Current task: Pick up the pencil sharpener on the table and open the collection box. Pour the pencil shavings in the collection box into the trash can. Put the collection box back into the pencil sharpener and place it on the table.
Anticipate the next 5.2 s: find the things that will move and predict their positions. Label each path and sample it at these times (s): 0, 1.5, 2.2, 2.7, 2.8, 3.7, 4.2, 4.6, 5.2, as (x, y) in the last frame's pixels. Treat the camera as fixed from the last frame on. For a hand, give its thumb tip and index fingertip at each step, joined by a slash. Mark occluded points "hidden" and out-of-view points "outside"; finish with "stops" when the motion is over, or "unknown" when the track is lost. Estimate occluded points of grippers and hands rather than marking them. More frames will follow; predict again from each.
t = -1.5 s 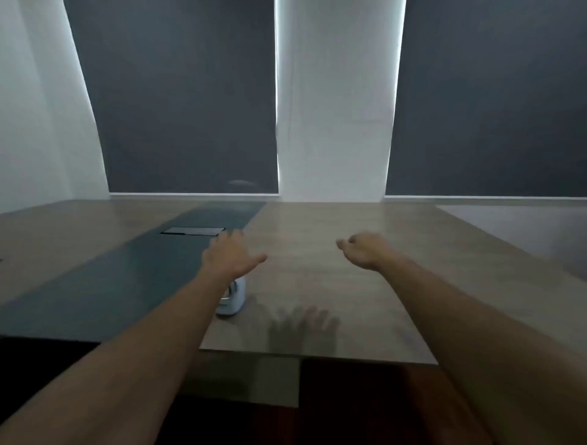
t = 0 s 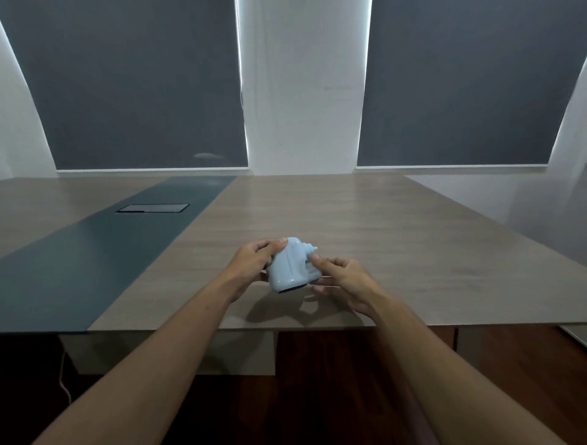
light blue pencil sharpener: (291, 265) hidden hidden hidden hidden hidden (280, 254) (280, 254) (286, 259)
small translucent collection box: hidden outside outside outside outside outside outside (437, 266) (332, 258)
left hand: (285, 242)/(290, 248) (577, 404)/(582, 411) outside outside outside outside (521, 362)/(523, 361) (362, 237)/(349, 219) (286, 256)/(271, 241)
right hand: (311, 258)/(311, 265) outside outside outside outside outside (569, 355)/outside (437, 236)/(458, 256) (341, 241)/(345, 255)

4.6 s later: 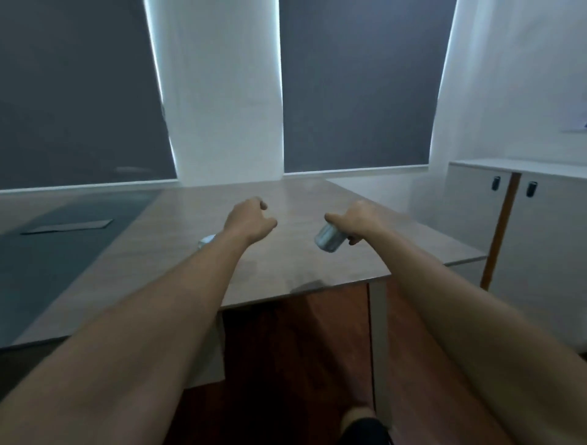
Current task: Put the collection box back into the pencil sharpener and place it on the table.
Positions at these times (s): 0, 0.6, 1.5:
light blue pencil sharpener: (207, 242) (217, 254) (189, 244)
small translucent collection box: (330, 237) (256, 245) hidden
left hand: (274, 221)/(264, 209) (215, 247)/(200, 237) (179, 237)/(164, 232)
right hand: (327, 214)/(344, 228) (261, 229)/(267, 242) (215, 222)/(208, 241)

